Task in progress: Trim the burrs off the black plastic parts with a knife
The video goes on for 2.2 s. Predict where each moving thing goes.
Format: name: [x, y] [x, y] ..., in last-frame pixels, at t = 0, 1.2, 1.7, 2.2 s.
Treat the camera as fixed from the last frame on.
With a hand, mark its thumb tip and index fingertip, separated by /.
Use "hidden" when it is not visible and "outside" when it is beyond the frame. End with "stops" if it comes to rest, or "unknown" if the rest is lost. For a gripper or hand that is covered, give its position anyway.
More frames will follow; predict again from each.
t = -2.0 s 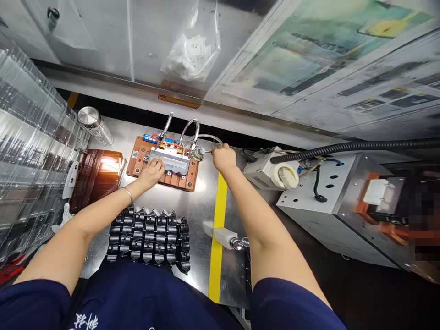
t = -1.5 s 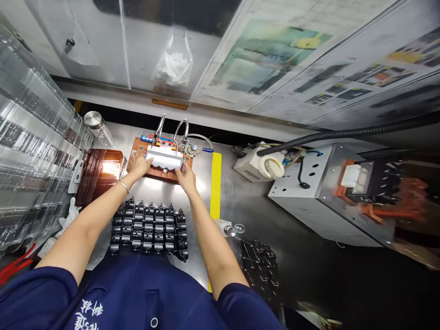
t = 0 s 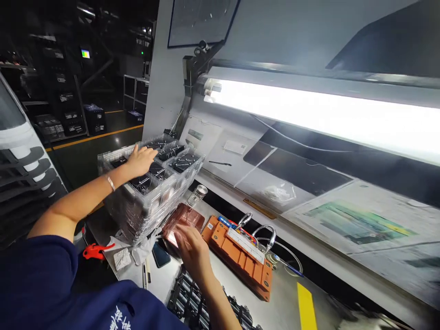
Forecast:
clear tray of black parts: [153, 163] [138, 186] [52, 291] hidden
left hand: [150, 161]/[155, 156] [103, 224]/[83, 206] outside unknown
right hand: [174, 235]/[171, 228] [131, 244]/[126, 224] unknown

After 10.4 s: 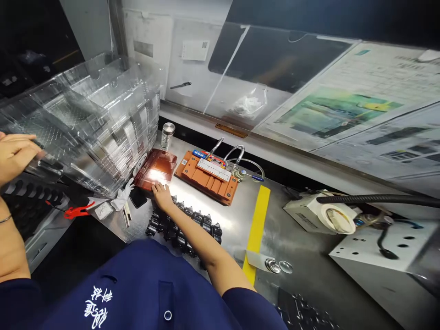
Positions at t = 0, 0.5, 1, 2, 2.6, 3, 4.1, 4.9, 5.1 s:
clear plastic tray: [82, 108] [86, 105] [109, 113] stops
amber film strip: hidden hidden [155, 176] [193, 188] [235, 210] [251, 207] [217, 173] stops
left hand: [32, 146]/[43, 157] [62, 145]/[61, 155] [148, 174]/[148, 178] [149, 169]/[151, 170] [217, 184]/[219, 184] [274, 190]/[275, 186] unknown
right hand: [156, 192]/[152, 187] [154, 192]/[152, 188] [155, 200]/[153, 199] [220, 195]/[217, 202] [246, 217]/[239, 216] [265, 222]/[255, 218] [230, 182]/[234, 185] [230, 181]/[232, 186] [235, 195]/[236, 200]

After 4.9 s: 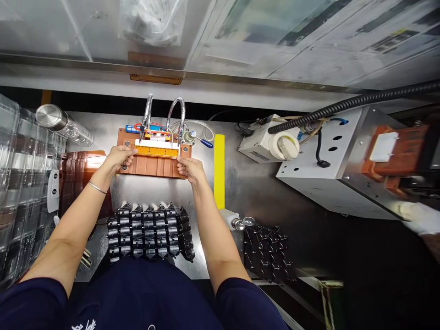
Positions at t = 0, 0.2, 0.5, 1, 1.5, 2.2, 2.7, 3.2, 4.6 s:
black plastic part: [186, 234] [186, 234] [186, 234] [155, 168] [158, 154] [157, 154] [156, 151] [147, 218] outside
blue-handled valve lever: [207, 144] [207, 144] [207, 144] [207, 144] [206, 143] [206, 130] [204, 134] stops
left hand: [139, 151]/[133, 153] [133, 153]/[130, 155] [127, 169]/[126, 174] [148, 178]/[150, 170] [142, 165]/[151, 157] [143, 164]/[150, 157] [138, 156]/[131, 149] [116, 255]/[126, 249] [77, 225]/[81, 215]
right hand: [175, 156]/[179, 161] [184, 176]/[187, 178] [183, 246]/[187, 238] [163, 177]/[155, 166] [204, 147]/[201, 142] [207, 133]/[202, 132] [174, 160]/[178, 147] [134, 260]/[132, 250] [79, 252]/[79, 240]

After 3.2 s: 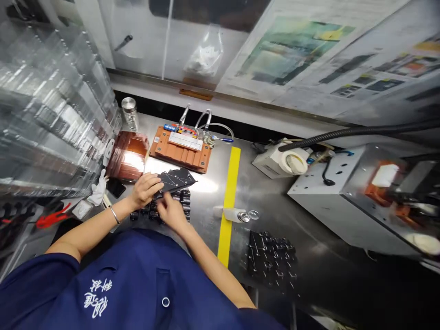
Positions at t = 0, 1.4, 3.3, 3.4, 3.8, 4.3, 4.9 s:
black plastic part: [175, 181] outside hidden hidden hidden hidden hidden
amber film strip: hidden [129, 165] [213, 178] [207, 172] [194, 151] [190, 143] [189, 143]
left hand: [153, 189]/[162, 186] [128, 169]/[130, 166] [242, 148]/[242, 143] unknown
right hand: [162, 202]/[160, 196] [126, 185]/[125, 181] [223, 184]/[214, 182] [221, 179]/[213, 178] [213, 151]/[213, 154] [203, 151]/[205, 153] [203, 150]/[205, 152]

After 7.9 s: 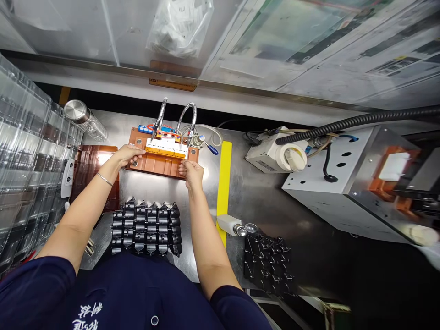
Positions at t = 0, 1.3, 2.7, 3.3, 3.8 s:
black plastic part: [176, 229] [176, 229] [182, 221] [166, 153] [167, 154]
blue-handled valve lever: [212, 149] [212, 149] [212, 149] [212, 149] [216, 134]
left hand: [147, 154]/[142, 154] [148, 152]/[141, 149] [136, 169]/[136, 169] [153, 162]/[161, 157] [156, 163]/[161, 158]
right hand: [183, 162]/[184, 163] [185, 159]/[188, 162] [179, 228]/[181, 221] [190, 160]/[191, 151] [217, 136]/[213, 134]

